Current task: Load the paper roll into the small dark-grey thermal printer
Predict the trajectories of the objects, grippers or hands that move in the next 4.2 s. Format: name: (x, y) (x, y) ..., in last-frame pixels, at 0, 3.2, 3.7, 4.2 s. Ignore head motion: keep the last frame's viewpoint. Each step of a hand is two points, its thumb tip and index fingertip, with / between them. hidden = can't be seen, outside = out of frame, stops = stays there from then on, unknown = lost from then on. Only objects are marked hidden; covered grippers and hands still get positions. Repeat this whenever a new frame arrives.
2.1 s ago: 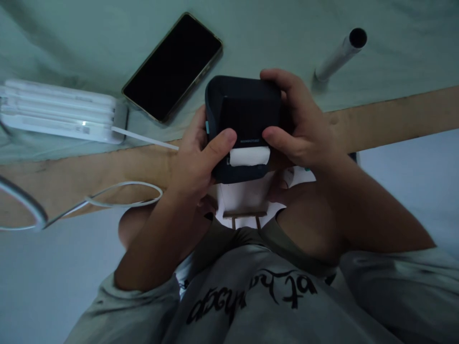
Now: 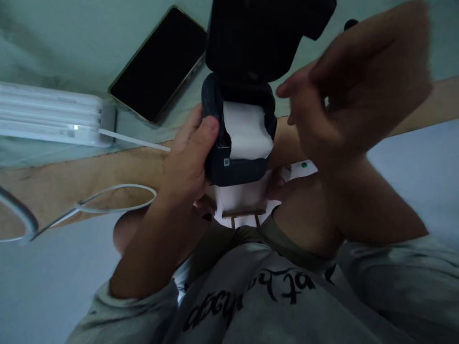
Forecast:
white paper roll: (245, 130) (283, 80) stops
thin white paper roll with dark core: (349, 26) (245, 139) (251, 167) (243, 168)
left hand: (212, 108)/(226, 104) (237, 155)/(225, 115) (246, 152)/(222, 112) unknown

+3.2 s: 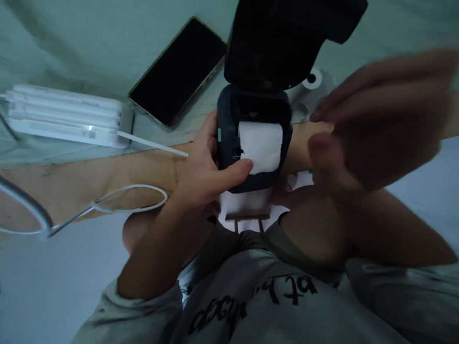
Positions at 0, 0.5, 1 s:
dark-grey thermal printer: (255, 134) (262, 135) (264, 135)
thin white paper roll with dark core: (260, 145) (265, 174) (257, 175)
left hand: (252, 161)/(241, 120) (264, 160)/(239, 117) unknown
right hand: (288, 156)/(287, 148) (279, 145)/(279, 73) (266, 159)/(275, 86)

